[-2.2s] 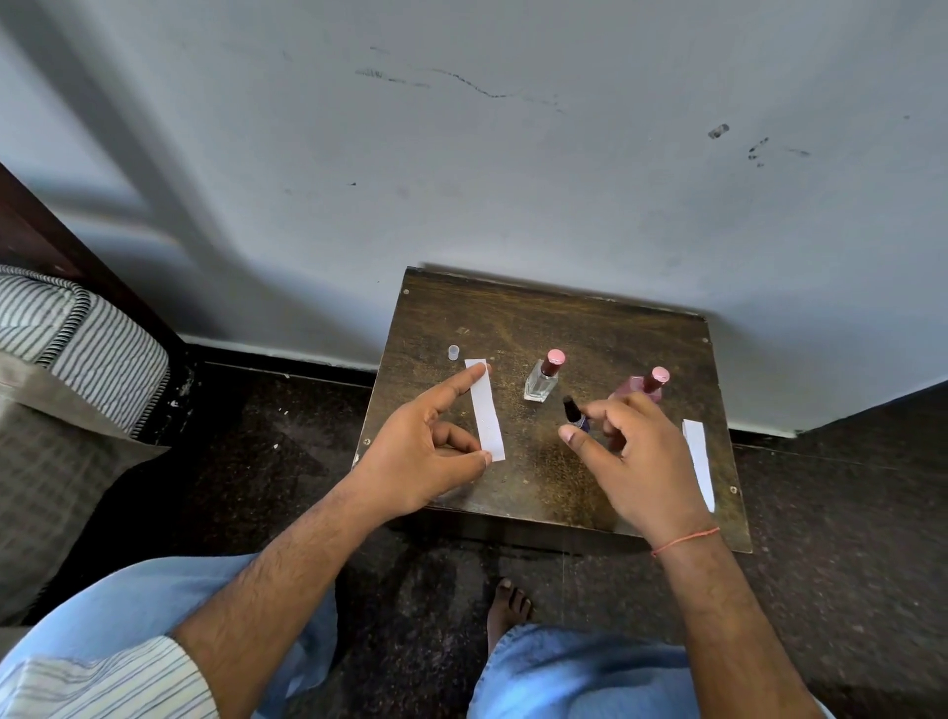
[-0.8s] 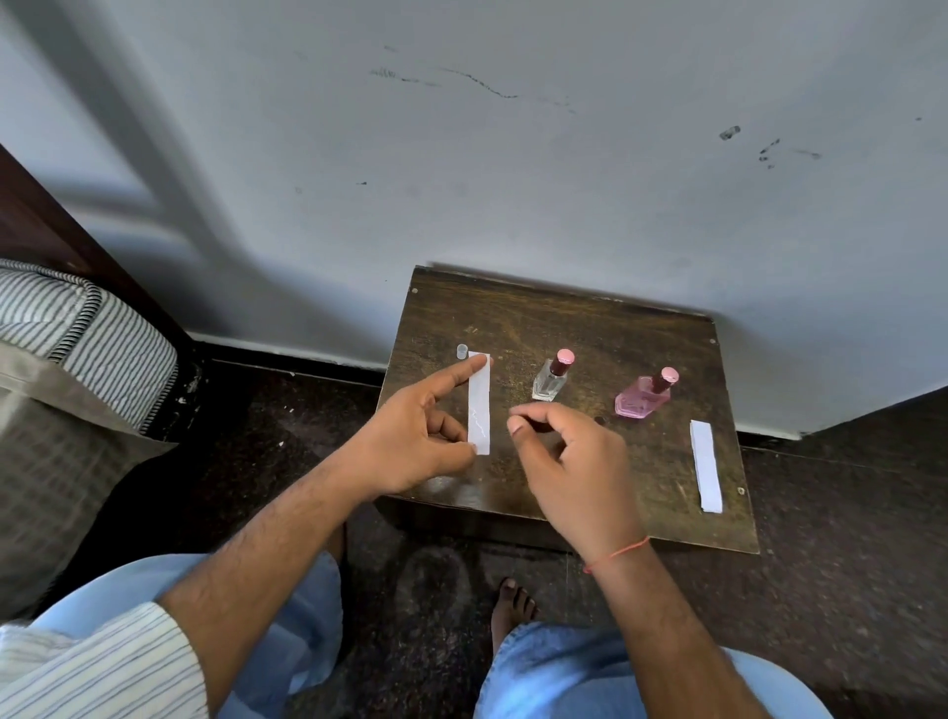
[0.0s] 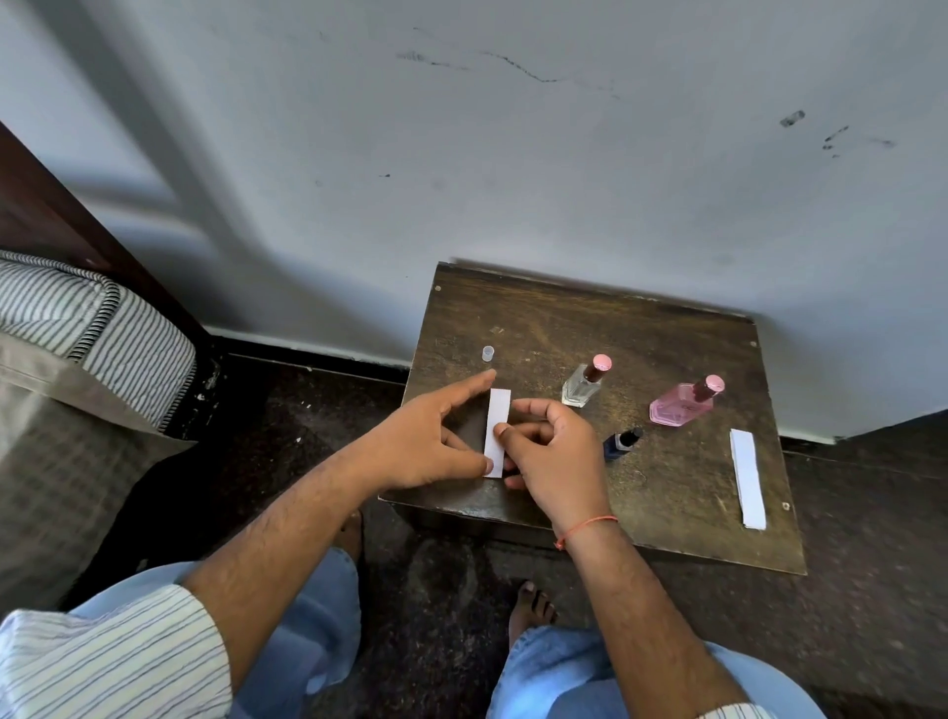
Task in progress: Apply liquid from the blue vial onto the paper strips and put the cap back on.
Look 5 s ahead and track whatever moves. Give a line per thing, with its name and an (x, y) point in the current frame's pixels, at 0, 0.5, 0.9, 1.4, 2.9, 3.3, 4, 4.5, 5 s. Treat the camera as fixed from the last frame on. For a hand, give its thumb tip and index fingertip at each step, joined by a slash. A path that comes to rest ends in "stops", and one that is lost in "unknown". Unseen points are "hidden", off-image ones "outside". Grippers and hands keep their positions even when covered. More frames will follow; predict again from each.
small blue spray vial: (619, 445) (619, 445) (619, 445) (619, 445) (504, 387) (494, 380) stops
small clear plastic cap: (487, 353) (487, 353) (487, 353) (487, 353) (487, 353) (487, 353) (487, 353) (488, 350) (510, 326)
left hand: (485, 465)/(493, 370) (474, 424)/(486, 377) (481, 427)/(493, 386) (486, 427)/(493, 383) (472, 419)/(488, 387) (470, 422)/(486, 388) (468, 402)/(462, 369) (495, 394)/(485, 355) (495, 384)/(487, 358)
right hand: (500, 426)/(506, 407) (496, 417)/(502, 409) (494, 416)/(503, 409) (559, 499)/(603, 537) (500, 395)/(507, 374) (492, 390)/(497, 370) (515, 298)/(492, 282) (502, 343)/(473, 348) (511, 324)/(490, 321)

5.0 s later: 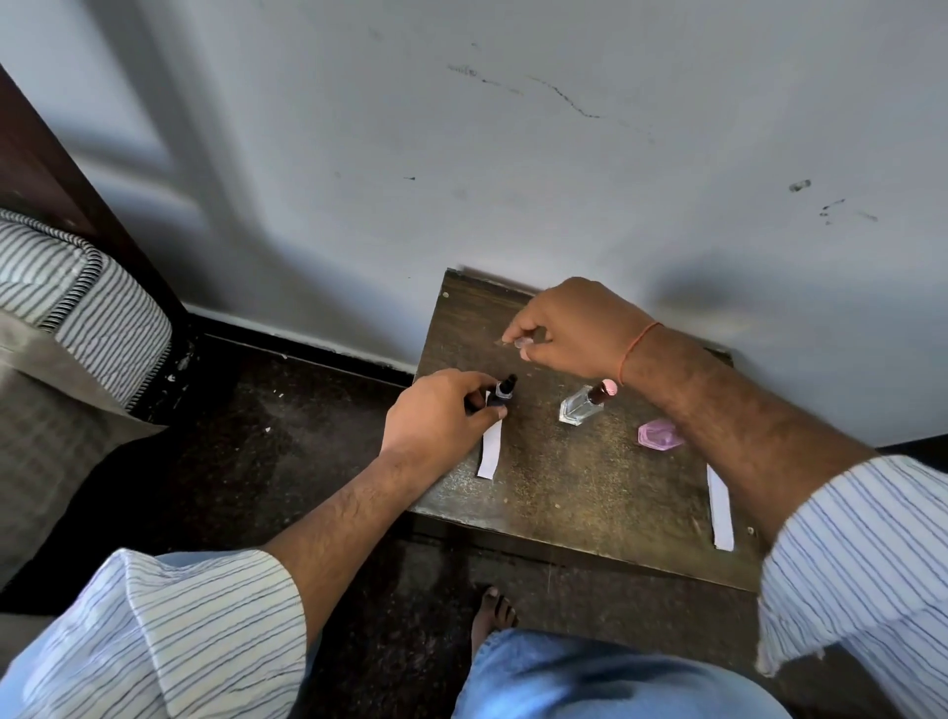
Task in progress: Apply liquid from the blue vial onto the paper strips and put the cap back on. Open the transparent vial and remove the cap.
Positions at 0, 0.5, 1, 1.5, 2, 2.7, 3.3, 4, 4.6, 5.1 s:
small clear plastic cap: (523, 342) (522, 369) (504, 389) (508, 378) stops
transparent glass vial: (579, 406) (579, 406) (579, 406) (579, 406) (579, 406) (579, 406) (578, 421) (570, 422) (578, 453) (572, 461)
maroon cap with pink top: (604, 390) (604, 390) (604, 390) (604, 390) (604, 390) (604, 390) (593, 407) (611, 403) (651, 387) (601, 369)
left hand: (503, 398)/(495, 370) (500, 399)/(500, 380) (497, 401)/(499, 387) (499, 401)/(499, 391) (519, 427)/(503, 371) (569, 458)/(576, 444) (561, 473)/(553, 423) (583, 429)/(587, 409) (592, 468)/(577, 459) (584, 477)/(583, 452)
right hand: (525, 342)/(504, 336) (518, 371)/(506, 364) (504, 377)/(505, 385) (526, 376)/(521, 314) (712, 519)/(722, 504) (611, 423)/(625, 399) (581, 416)/(589, 402) (594, 410)/(601, 392) (632, 399)/(660, 387) (595, 375)/(588, 359)

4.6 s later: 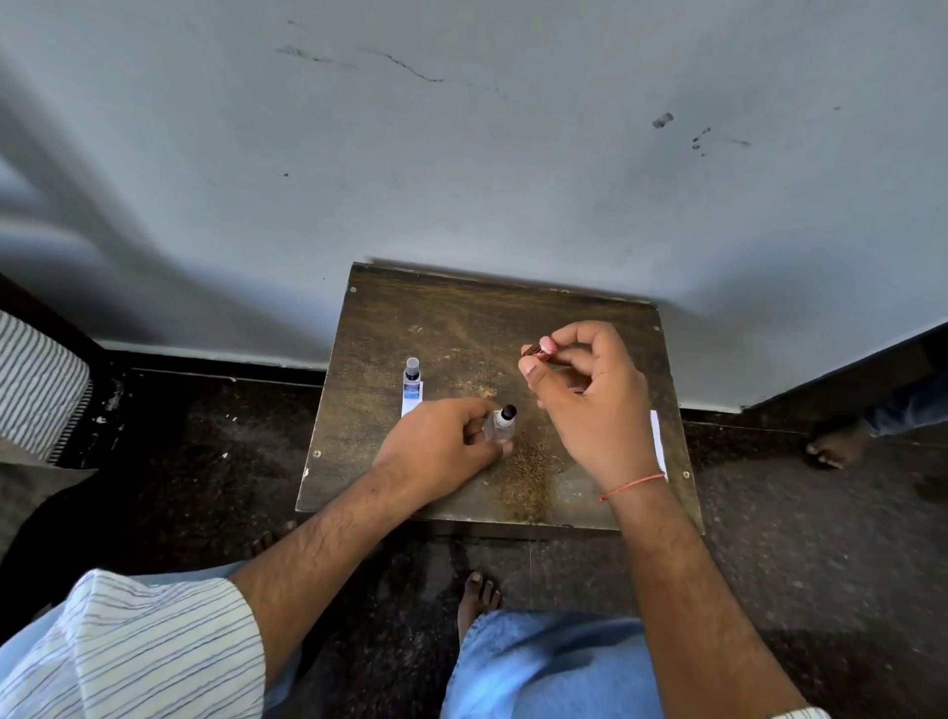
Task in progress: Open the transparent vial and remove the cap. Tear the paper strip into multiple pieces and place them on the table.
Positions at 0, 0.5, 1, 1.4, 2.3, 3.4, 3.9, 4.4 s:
transparent glass vial: (499, 427) (490, 436) (487, 434) (494, 440) (504, 448) stops
maroon cap with pink top: (542, 348) (508, 339) (497, 336) stops
stack of white paper strips: (658, 442) (658, 442) (658, 442) (658, 442) (650, 452) (434, 478) (426, 468) (447, 453)
left hand: (509, 439)/(495, 432) (499, 449)/(499, 425) (498, 449)/(499, 423) (506, 451)/(504, 424) (496, 475)/(470, 403) (439, 454)/(470, 464) (432, 446)/(462, 459) (444, 465)/(449, 502)
right hand: (527, 364)/(554, 347) (505, 345)/(497, 331) (501, 343)/(483, 317) (568, 341)/(575, 301) (631, 463)/(641, 459) (440, 494)/(470, 403) (422, 537)/(452, 414) (469, 471)/(474, 414)

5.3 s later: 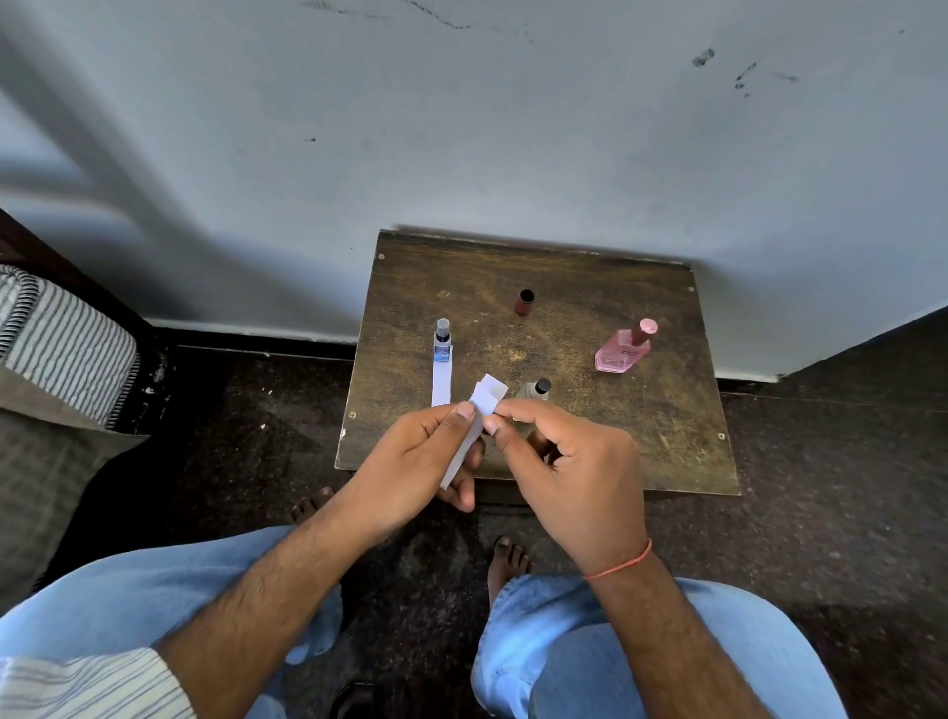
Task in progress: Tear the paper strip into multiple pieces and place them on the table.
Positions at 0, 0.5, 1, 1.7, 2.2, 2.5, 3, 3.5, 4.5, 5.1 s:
stack of white paper strips: (471, 422) (465, 416) (484, 387) (479, 384) (488, 388) (496, 387) (497, 387) (496, 387) (455, 396) (477, 442)
white paper strip: hidden (489, 421) (517, 416) (499, 415) (511, 407) (518, 403) (518, 404) (519, 405) (523, 419) (485, 409)
left hand: (471, 406)/(483, 453) (472, 408)/(504, 425) (480, 393)/(505, 424) (469, 386)/(501, 409) (469, 380)/(487, 428) (485, 394)/(500, 427) (488, 400)/(502, 424) (485, 392)/(504, 428) (475, 434)/(501, 430) (467, 389)/(491, 450)
right hand: (499, 422)/(499, 405) (488, 428)/(499, 436) (497, 416)/(513, 407) (492, 427)/(503, 398) (499, 421)/(508, 401) (502, 411)/(509, 405) (503, 412)/(507, 402) (504, 414)/(506, 398) (503, 417)/(514, 410) (501, 414)/(503, 404)

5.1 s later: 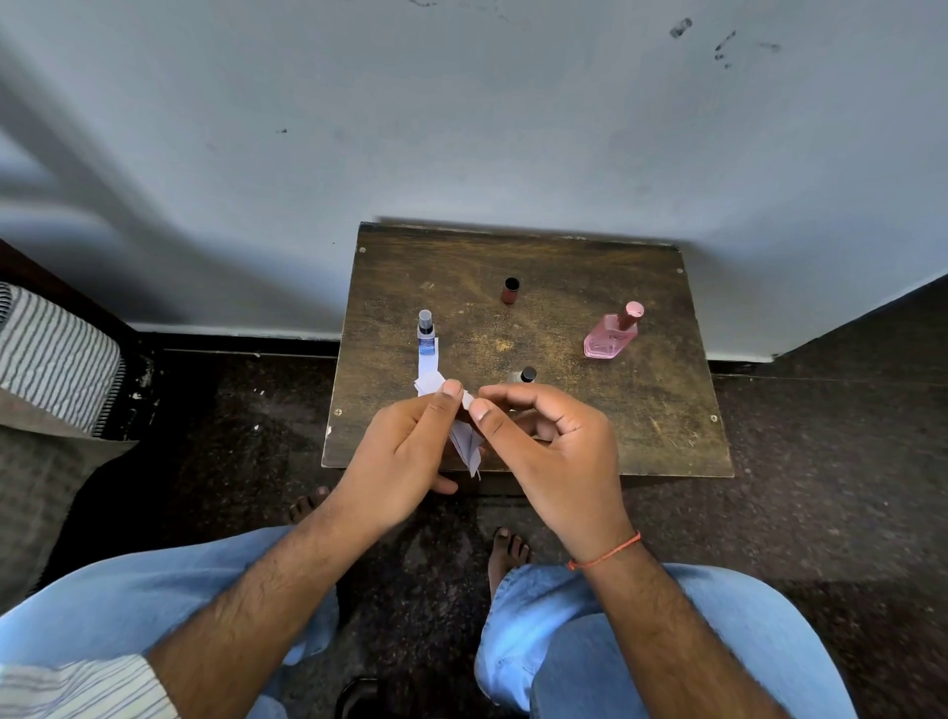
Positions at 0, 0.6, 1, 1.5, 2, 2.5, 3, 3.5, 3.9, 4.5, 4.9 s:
stack of white paper strips: (459, 434) (466, 439) (466, 447) (441, 414) (428, 397) (404, 398) (405, 408) (423, 413) (464, 450) (465, 488) (499, 483)
white paper strip: (468, 400) (485, 390) (489, 397) (460, 406) (485, 426) (483, 461) (477, 474) (477, 467) (481, 466) (477, 454) (486, 468)
left hand: (448, 380)/(476, 441) (458, 390)/(488, 424) (477, 392)/(479, 440) (449, 383)/(455, 399) (435, 377)/(427, 327) (389, 358)/(330, 305) (386, 354)/(335, 287) (428, 362)/(426, 280) (471, 434)/(489, 484) (476, 448)/(509, 490) (484, 460)/(516, 504)
right hand: (483, 405)/(485, 394) (489, 403)/(490, 389) (499, 402)/(494, 389) (506, 423)/(493, 388) (503, 430)/(499, 416) (479, 467)/(479, 453) (473, 479)/(475, 466) (500, 467)/(505, 425) (503, 457)/(504, 407) (504, 447)/(491, 456) (515, 437)/(513, 453)

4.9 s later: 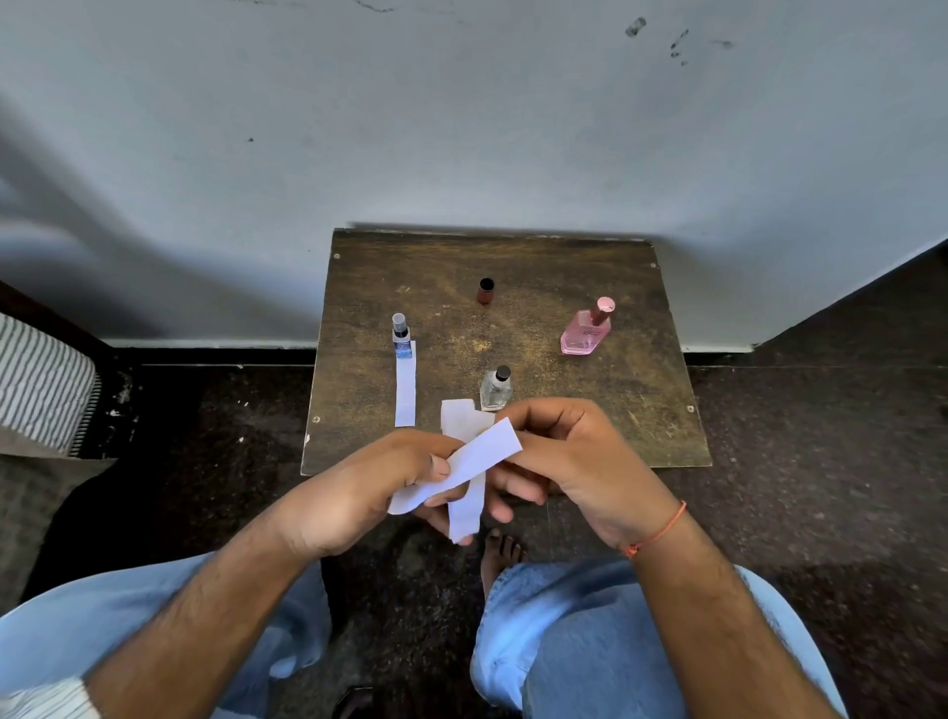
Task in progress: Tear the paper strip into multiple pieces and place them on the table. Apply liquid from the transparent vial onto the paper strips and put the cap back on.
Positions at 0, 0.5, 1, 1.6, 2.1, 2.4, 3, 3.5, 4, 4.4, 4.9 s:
transparent glass vial: (495, 390) (495, 390) (495, 390) (495, 390) (495, 390) (475, 385) (476, 378) (496, 363) (511, 363) (518, 372) (512, 379)
stack of white paper strips: (468, 482) (491, 424) (660, 392) (656, 389) stops
white paper strip: (456, 467) (474, 479) (437, 401) (437, 400) (437, 399) (436, 396) (436, 396) (456, 397) stops
left hand: (455, 460)/(486, 502) (465, 477)/(518, 504) (431, 405)/(461, 422) (437, 408)/(455, 408) (430, 407)/(455, 402) (428, 403)/(453, 397) (428, 404)/(454, 397) (448, 407)/(473, 405) (451, 408)/(474, 400) (449, 407)/(473, 403) (449, 405)/(469, 395)
right hand: (488, 436)/(486, 451) (495, 426)/(509, 456) (650, 363)/(661, 358) (655, 357)/(679, 352) (508, 409)/(510, 356) (484, 404)/(487, 365) (521, 376)/(488, 348) (503, 356)/(492, 345) (517, 350)/(497, 324) (494, 366)/(497, 358) (515, 338)/(490, 345)

